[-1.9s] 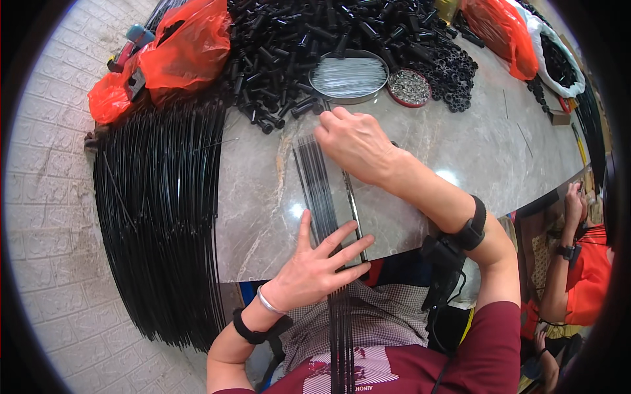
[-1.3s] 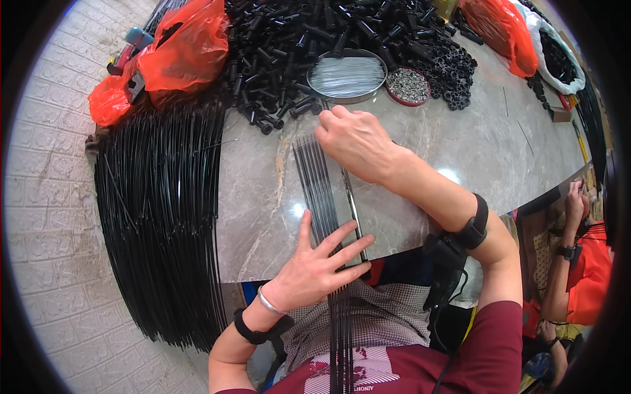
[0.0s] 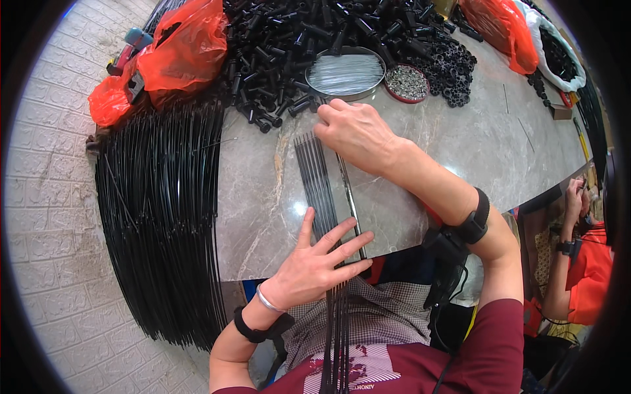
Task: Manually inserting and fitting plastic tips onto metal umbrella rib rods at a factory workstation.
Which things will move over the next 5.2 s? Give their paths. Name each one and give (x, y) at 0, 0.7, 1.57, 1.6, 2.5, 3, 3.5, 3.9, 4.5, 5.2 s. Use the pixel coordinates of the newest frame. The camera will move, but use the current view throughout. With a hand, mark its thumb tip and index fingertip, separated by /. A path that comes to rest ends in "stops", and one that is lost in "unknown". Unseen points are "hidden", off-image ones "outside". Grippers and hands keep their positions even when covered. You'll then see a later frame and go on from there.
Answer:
bundle of black umbrella ribs: (329, 241) (331, 241) (330, 240) (331, 240) (330, 236) (332, 232) (335, 229) stops
left hand: (347, 278)/(368, 263) (346, 272)/(377, 260) (344, 270)/(373, 258) (344, 270)/(373, 258) (340, 267)/(372, 257) (350, 270)/(374, 259) stops
right hand: (331, 139)/(331, 133) (332, 139)/(332, 134) (328, 140)/(326, 135) (328, 140)/(326, 135) (338, 137)/(335, 131) (338, 137)/(335, 132) (339, 134)/(338, 130) (336, 134)/(334, 128) (341, 131)/(338, 128) (347, 136)/(338, 131)

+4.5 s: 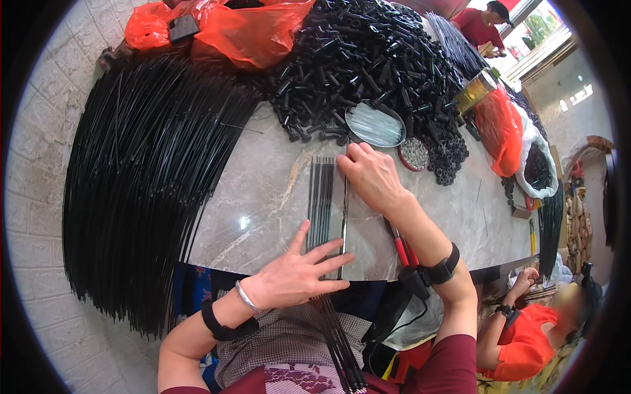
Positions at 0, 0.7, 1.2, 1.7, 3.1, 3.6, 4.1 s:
thin silver wire: (328, 163) (330, 163) (340, 163) (343, 163) (330, 163) (328, 165) (312, 163)
right hand: (350, 169)/(349, 165) (352, 175)/(347, 168) (363, 170)/(362, 168) (363, 166)/(360, 162) (354, 168)/(352, 163) (352, 172)/(351, 168) (336, 164)/(332, 159)

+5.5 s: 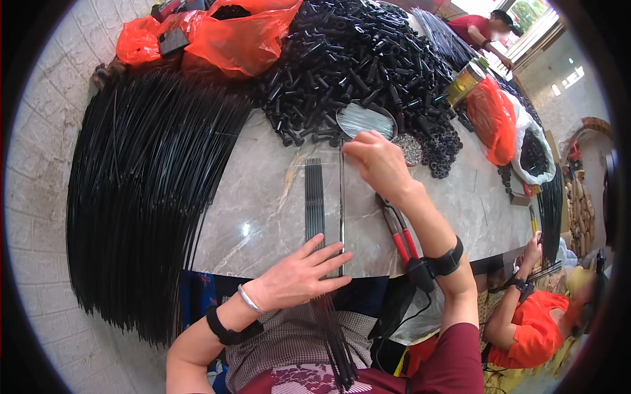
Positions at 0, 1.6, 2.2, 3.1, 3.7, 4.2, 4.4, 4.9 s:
bundle of black umbrella ribs: (315, 246) hidden (316, 248) (316, 247) (315, 242) (321, 256) stops
thin silver wire: (311, 164) hidden (310, 165) (308, 165) (308, 162) (319, 185) (320, 185) (320, 190)
thin silver wire: hidden (328, 158) (318, 160) (306, 160) (307, 158) (320, 181) (321, 181) (321, 186)
right hand: (355, 152)/(348, 147) (347, 160)/(341, 155) (340, 162)/(339, 159) (340, 168)/(324, 141) (349, 257)/(324, 204) (314, 322)/(307, 307) (318, 320)/(319, 302) (335, 342)/(329, 329)

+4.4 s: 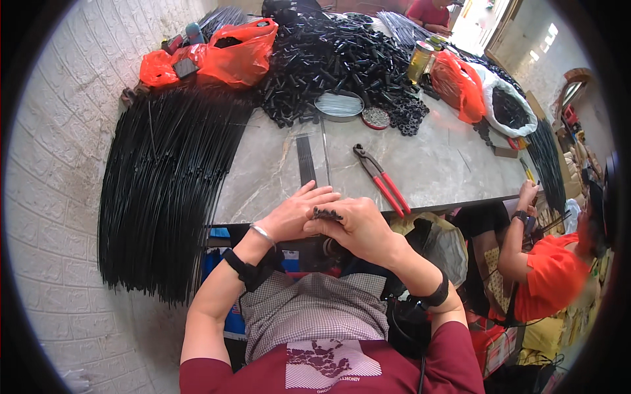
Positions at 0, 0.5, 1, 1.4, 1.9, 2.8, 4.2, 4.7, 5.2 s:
thin silver wire: (301, 137) (299, 137) (300, 136) (301, 136) (294, 136) (299, 123) (301, 136) stops
thin silver wire: (301, 134) (299, 134) (300, 133) (301, 133) (294, 133) (299, 120) (301, 133) stops
thin silver wire: hidden hidden hidden hidden hidden (335, 107) (354, 194) (350, 196) (344, 204)
left hand: (326, 228)/(340, 205) (326, 227)/(338, 205) (326, 232)/(341, 203) (328, 231)/(343, 205) (331, 230)/(341, 201) (333, 237)/(344, 220) (333, 210)/(343, 198) (332, 209)/(341, 197) (334, 217)/(344, 201)
right hand: (309, 228)/(308, 214) (316, 223)/(308, 207) (314, 233)/(310, 208) (318, 227)/(310, 209) (320, 224)/(308, 208) (339, 108)/(338, 105) (384, 204)/(372, 188) (383, 206)/(370, 192) (372, 211)/(362, 198)

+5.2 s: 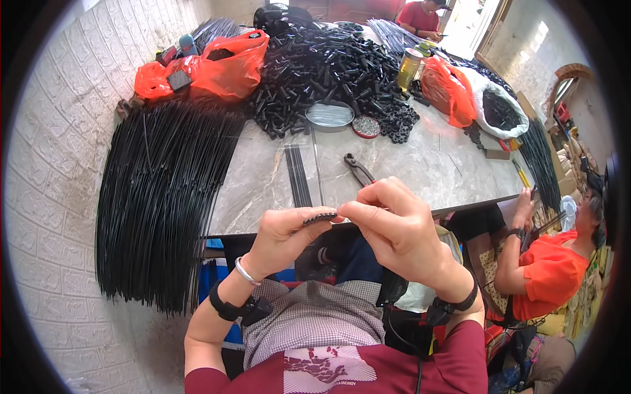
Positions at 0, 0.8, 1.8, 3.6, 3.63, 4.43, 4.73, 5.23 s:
bundle of black umbrella ribs: (305, 206) (301, 206) (309, 213) (353, 283) (348, 284) (197, 279) (191, 270) (199, 272)
thin silver wire: (291, 146) (286, 147) (292, 147) hidden hidden (316, 276) (330, 273) (331, 271)
thin silver wire: (333, 214) (317, 215) (334, 246) hidden hidden hidden hidden hidden
left hand: (325, 226)/(334, 211) (322, 228)/(330, 207) (319, 240)/(325, 230) (266, 247)/(309, 234) (254, 248)/(297, 234) (47, 290)/(67, 235) (50, 275)/(71, 231) (61, 264)/(83, 226)
right hand: (361, 220)/(350, 208) (333, 223)/(324, 207) (334, 257)/(327, 188) (375, 314)/(371, 299) (370, 315)/(366, 300) (341, 280)/(334, 248) (331, 282)/(326, 288) (328, 282)/(330, 291)

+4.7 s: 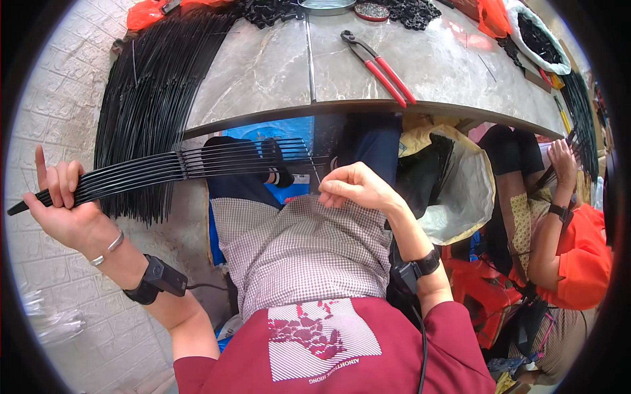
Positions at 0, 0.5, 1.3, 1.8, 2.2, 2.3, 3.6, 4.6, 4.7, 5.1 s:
bundle of black umbrella ribs: (163, 167) (173, 171) (181, 168) (185, 164) (182, 169) (183, 164) (305, 105) (277, 99) (265, 106) (269, 128)
thin silver wire: (313, 163) (317, 162) (316, 167) (320, 167) (325, 181) (322, 176) hidden hidden hidden hidden
left hand: (30, 194)/(46, 146) (42, 183)/(58, 139) (49, 171)/(68, 131) (53, 166)/(73, 128) unknown
right hand: (326, 184)/(321, 193) (322, 185)/(326, 198) (310, 197)/(308, 146) (319, 191)/(316, 153) (328, 202)/(312, 154) (328, 200)/(312, 154) (294, 172)/(291, 178) (270, 51)/(283, 21) (261, 51)/(267, 31) (316, 63)/(313, 46)

